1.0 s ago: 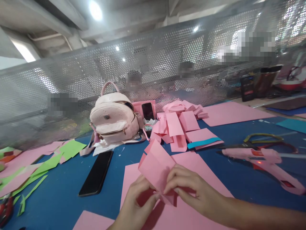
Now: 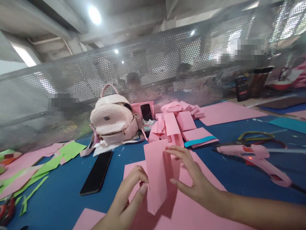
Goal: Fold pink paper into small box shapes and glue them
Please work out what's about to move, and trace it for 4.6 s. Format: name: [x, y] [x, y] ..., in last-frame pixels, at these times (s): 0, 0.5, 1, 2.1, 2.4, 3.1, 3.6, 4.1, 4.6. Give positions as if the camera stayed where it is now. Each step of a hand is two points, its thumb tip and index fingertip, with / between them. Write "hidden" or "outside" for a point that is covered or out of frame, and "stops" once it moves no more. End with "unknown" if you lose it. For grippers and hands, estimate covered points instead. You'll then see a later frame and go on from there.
folded pink paper box: [157, 174] [156, 173] [157, 174] [159, 175] [159, 174] [165, 179] [168, 203] [165, 212] [167, 216]
left hand: [145, 183]/[145, 194] [146, 184]/[146, 192] [146, 180]/[144, 192] [154, 191]/[151, 199] [153, 190]/[150, 199] [159, 203]/[161, 208] [157, 203]/[165, 204] [156, 199]/[157, 207] [159, 201]/[159, 208]
right hand: [171, 177]/[167, 152] [168, 186]/[162, 158] [168, 186]/[161, 160] [171, 207]/[158, 176] [172, 205]/[158, 177] [183, 188]/[156, 188] [158, 192]/[158, 189] [156, 197]/[143, 200] [157, 199]/[139, 205]

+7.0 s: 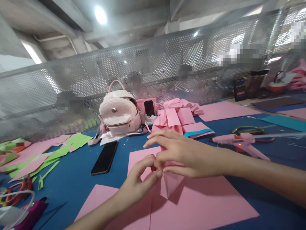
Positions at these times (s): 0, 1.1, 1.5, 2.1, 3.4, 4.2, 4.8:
folded pink paper box: [170, 177] [161, 158] [162, 158] [163, 159] stops
left hand: [163, 170]/[160, 176] [152, 158]/[150, 144] [154, 161]/[153, 145] [154, 159]/[157, 150] stops
right hand: [162, 166]/[161, 170] [159, 149]/[160, 152] [160, 152]/[158, 153] [159, 152]/[158, 155] [157, 158]/[158, 157] [158, 156]/[158, 156] [158, 155]/[159, 156]

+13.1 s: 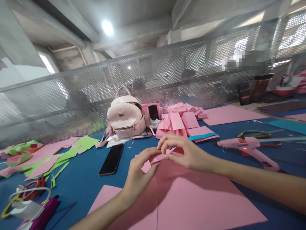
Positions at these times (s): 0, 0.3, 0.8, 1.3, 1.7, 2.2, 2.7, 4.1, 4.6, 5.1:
left hand: [160, 161]/[163, 153] [159, 160]/[163, 153] [160, 159]/[163, 151] [158, 160]/[163, 152] [159, 160]/[163, 152] [156, 159]/[160, 150] [155, 158]/[159, 150] [154, 158]/[159, 150] [154, 158]/[158, 149] [158, 158]/[153, 144]
right hand: [163, 155]/[165, 158] [163, 155]/[165, 158] [163, 154]/[165, 157] [164, 152]/[163, 155] [164, 156]/[164, 159] [165, 150]/[165, 153] [170, 146]/[170, 151] unknown

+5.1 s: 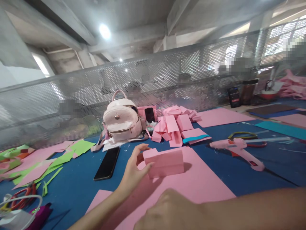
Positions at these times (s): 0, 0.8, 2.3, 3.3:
folded pink paper box: [164, 162] [165, 164] [166, 162] [158, 182]
left hand: [153, 160]/[148, 146] [165, 184]/[167, 179] [155, 157]/[158, 155] [166, 161]/[169, 154]
right hand: outside [167, 161]/[164, 164] [162, 159]/[158, 149] [179, 190]/[167, 192]

